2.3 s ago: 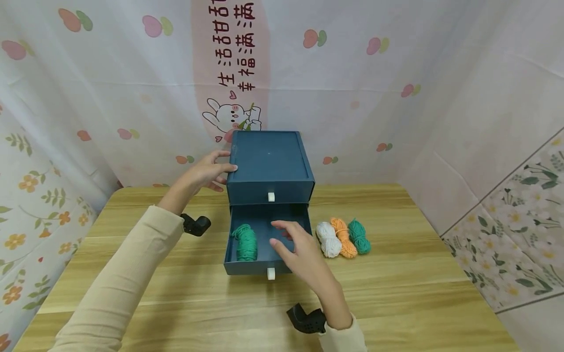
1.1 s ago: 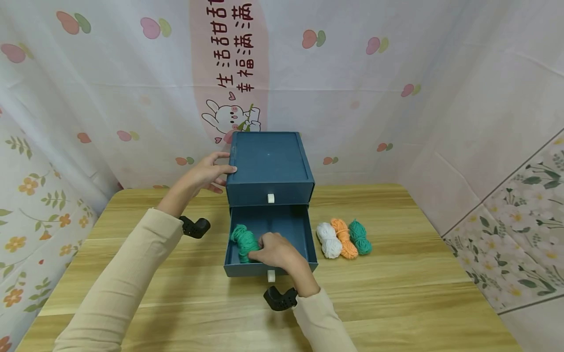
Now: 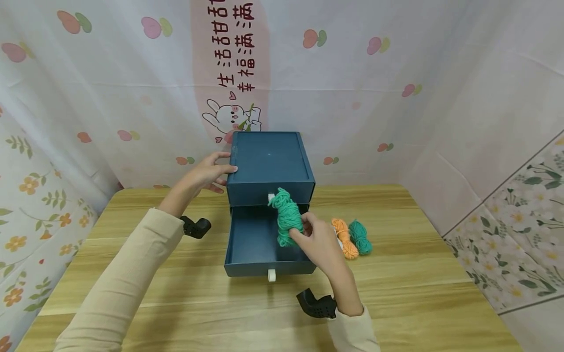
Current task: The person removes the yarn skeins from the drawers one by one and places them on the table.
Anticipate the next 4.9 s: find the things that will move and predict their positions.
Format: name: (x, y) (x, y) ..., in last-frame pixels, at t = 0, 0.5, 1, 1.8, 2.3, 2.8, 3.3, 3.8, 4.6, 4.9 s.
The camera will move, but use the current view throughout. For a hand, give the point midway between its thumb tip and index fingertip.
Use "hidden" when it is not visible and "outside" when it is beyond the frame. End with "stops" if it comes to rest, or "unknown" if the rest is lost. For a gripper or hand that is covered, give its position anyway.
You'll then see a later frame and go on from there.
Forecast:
green yarn skein: (287, 217) (349, 217) (382, 224) (375, 237) stops
blue drawer with white handle: (271, 267) (271, 267) (271, 267) (271, 267) (271, 267) (271, 267) (271, 267) (271, 267) (272, 262) (271, 250)
right hand: (298, 230) (357, 226) (393, 233) (387, 241) (388, 252) (354, 264) (293, 284) (273, 279) (273, 275) (273, 261)

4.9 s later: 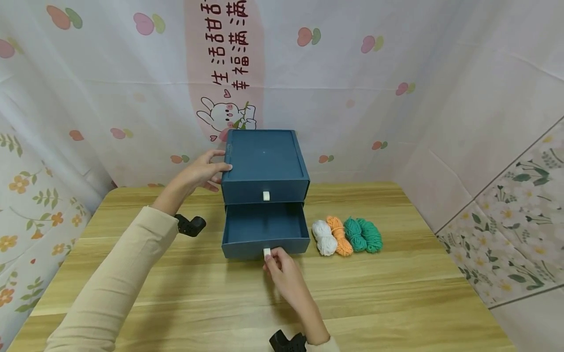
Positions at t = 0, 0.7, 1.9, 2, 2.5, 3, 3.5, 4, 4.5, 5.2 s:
blue drawer with white handle: (266, 247) (264, 213) stops
blue drawer with white handle: hidden (257, 230) (264, 228) (264, 229) (264, 228) (263, 230) (264, 240) (264, 253) (264, 269) (266, 295)
right hand: (268, 259) (266, 222) (267, 237) (267, 235) (267, 236) (267, 240) (268, 250) (269, 265) (268, 283) (268, 311)

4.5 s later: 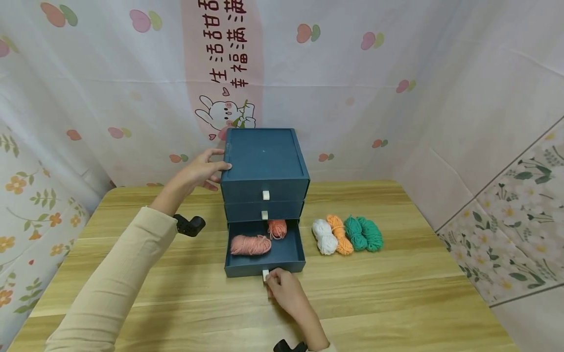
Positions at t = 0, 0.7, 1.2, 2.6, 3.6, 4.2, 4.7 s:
blue drawer with white handle: (264, 269) (266, 295) (266, 300) stops
coral yarn skein: (278, 229) (278, 229) (278, 229) (275, 241) (271, 246) (309, 230) (374, 217)
right hand: (268, 282) (269, 311) (269, 318) (283, 240) (280, 249) (323, 238) (383, 227)

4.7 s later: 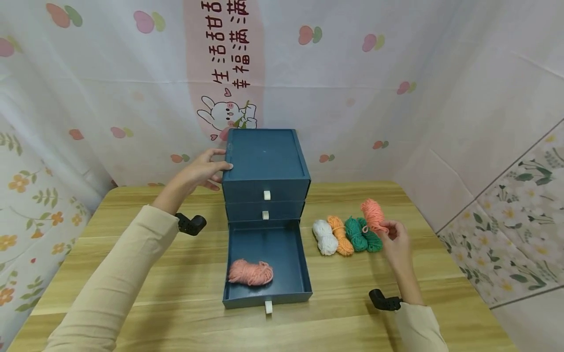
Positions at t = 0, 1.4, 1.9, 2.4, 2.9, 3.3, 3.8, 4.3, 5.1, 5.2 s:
coral yarn skein: (375, 217) (385, 233) stops
light pink yarn skein: (251, 273) (251, 273) (251, 273) (251, 273) (249, 273) (247, 277) (250, 273) (278, 249) (383, 221) (394, 219)
right hand: (383, 228) (400, 244) (378, 225) (291, 258) (256, 276) (251, 280) (256, 275) (283, 254) (388, 226) (401, 223)

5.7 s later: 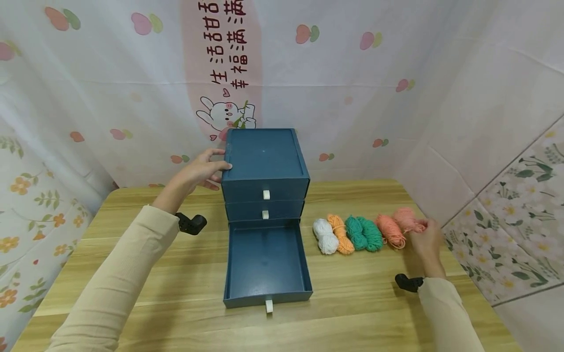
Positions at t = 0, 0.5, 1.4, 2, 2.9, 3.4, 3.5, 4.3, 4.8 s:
blue drawer with white handle: (268, 298) (268, 298) (268, 298) (268, 298) (268, 300) (266, 289) (266, 285) (264, 252) (263, 235)
right hand: (422, 226) (415, 237) (405, 235) (312, 306) (272, 320) (269, 307) (269, 304) (269, 267) (267, 249)

